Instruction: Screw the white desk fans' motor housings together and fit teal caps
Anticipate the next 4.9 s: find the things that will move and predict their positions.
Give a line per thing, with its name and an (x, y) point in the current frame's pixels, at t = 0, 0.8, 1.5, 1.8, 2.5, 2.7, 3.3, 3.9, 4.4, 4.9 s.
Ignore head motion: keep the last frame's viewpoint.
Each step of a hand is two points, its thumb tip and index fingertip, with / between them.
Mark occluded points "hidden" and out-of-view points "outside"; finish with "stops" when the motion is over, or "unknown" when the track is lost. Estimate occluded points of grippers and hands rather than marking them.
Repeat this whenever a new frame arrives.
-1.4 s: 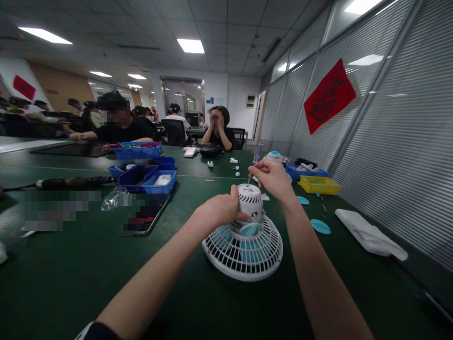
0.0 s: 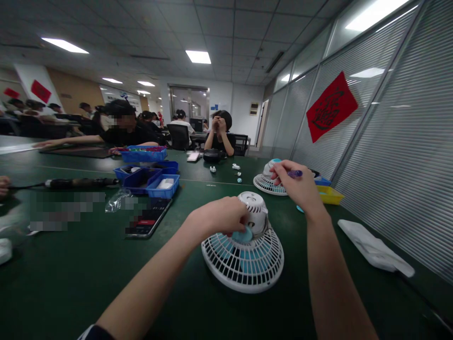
teal oval cap: (243, 234) (224, 182) (246, 185) (253, 187) (251, 173) (252, 172) (254, 190) (252, 195) stops
purple-handled screwdriver: (287, 173) (273, 176) (267, 187) (272, 186) (276, 175) (277, 174) (273, 183) (267, 187) (266, 189) (291, 179)
left hand: (244, 230)/(240, 234) (230, 180)/(223, 185) (243, 175)/(234, 188) (248, 184)/(241, 195) (251, 182)/(245, 184) (252, 187)/(247, 186) (238, 186)/(240, 187) (237, 189)/(241, 191) (243, 195)/(244, 196) (257, 212)/(252, 189)
right hand: (274, 163)/(270, 173) (257, 171)/(257, 182) (249, 187)/(252, 186) (257, 187)/(257, 187) (252, 170)/(255, 185) (251, 172)/(256, 182) (254, 187)/(257, 190) (252, 190)/(254, 193) (252, 194)/(255, 198) (271, 177)/(274, 189)

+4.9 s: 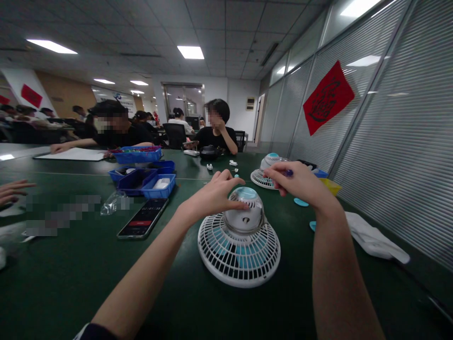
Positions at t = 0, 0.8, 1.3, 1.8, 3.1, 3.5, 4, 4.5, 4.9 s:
white desk fan head: (241, 237) (241, 233) (227, 191) (223, 180) (220, 177) stops
teal oval cap: (247, 193) (245, 192) (229, 167) (223, 160) (220, 157) stops
purple-handled screwdriver: (284, 173) (330, 166) (322, 180) (302, 187) hidden hidden hidden hidden (287, 150)
left hand: (250, 207)/(246, 185) (245, 287)/(277, 244) (231, 216)/(241, 201) (226, 199)/(228, 187) (225, 195)/(225, 184) stops
right hand: (264, 171)/(267, 183) (307, 156)/(299, 167) (309, 171)/(307, 180) (295, 183)/(294, 188) (277, 187)/(274, 176) (271, 187)/(268, 181) (278, 161)/(277, 159) (275, 160)/(276, 160) (281, 152)/(280, 153)

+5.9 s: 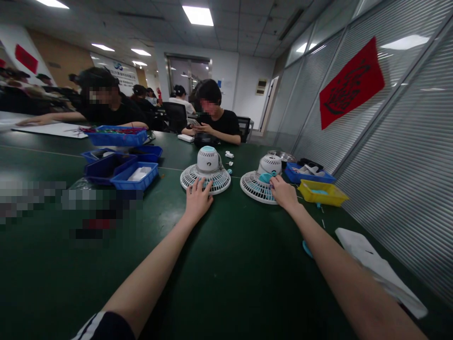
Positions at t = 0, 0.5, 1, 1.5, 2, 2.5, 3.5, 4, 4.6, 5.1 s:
white desk fan head with teal knob: (266, 180) (266, 182) (247, 200) (217, 240) (216, 247) (217, 250) (223, 260) (221, 262) (218, 266) (216, 267)
teal oval cap: (266, 177) (260, 177) (245, 196) (213, 233) (219, 238) stops
purple-handled screwdriver: hidden hidden (258, 203) (233, 244) (282, 175) (284, 169) (254, 163) (243, 166) (244, 169) (255, 166)
left hand: (210, 195)/(212, 181) (208, 196)/(212, 181) (205, 190)/(211, 185) (212, 176)/(219, 182) (211, 168)/(221, 175) (201, 193)/(213, 189) (211, 210)/(206, 189) (211, 212)/(206, 191) (212, 212)/(208, 189) (225, 215)/(211, 188)
right hand: (271, 184)/(269, 183) (262, 187)/(262, 187) (252, 198)/(251, 206) (222, 232)/(225, 246) (264, 159)/(254, 173) (294, 135)/(263, 161) (243, 161)/(235, 172) (232, 169)/(228, 181) (235, 171)/(233, 182) (245, 164)/(242, 176)

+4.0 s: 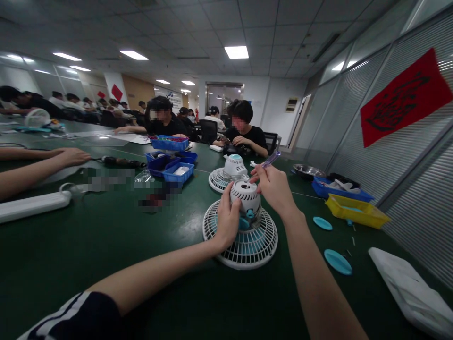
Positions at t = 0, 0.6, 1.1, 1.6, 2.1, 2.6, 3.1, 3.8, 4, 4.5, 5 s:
white desk fan head with teal knob: (241, 226) (239, 227) (238, 228) (243, 229) (250, 236) stops
purple-handled screwdriver: (265, 164) (266, 167) (275, 164) (272, 164) (273, 166) (272, 166) (271, 165) (271, 166) (272, 166) (268, 164) (268, 165)
left hand: (235, 199)/(232, 184) (236, 199)/(234, 183) (246, 203)/(237, 182) (247, 205)/(236, 185) (248, 211)/(241, 189) stops
right hand: (255, 165)/(251, 176) (257, 167)/(255, 178) (266, 162)/(263, 172) (265, 163)/(263, 175) (266, 163)/(264, 175) (263, 165)/(261, 176) (262, 167)/(260, 177) (260, 173)/(260, 178) (260, 174)/(262, 175) (255, 171)/(261, 177) (257, 172)/(262, 176)

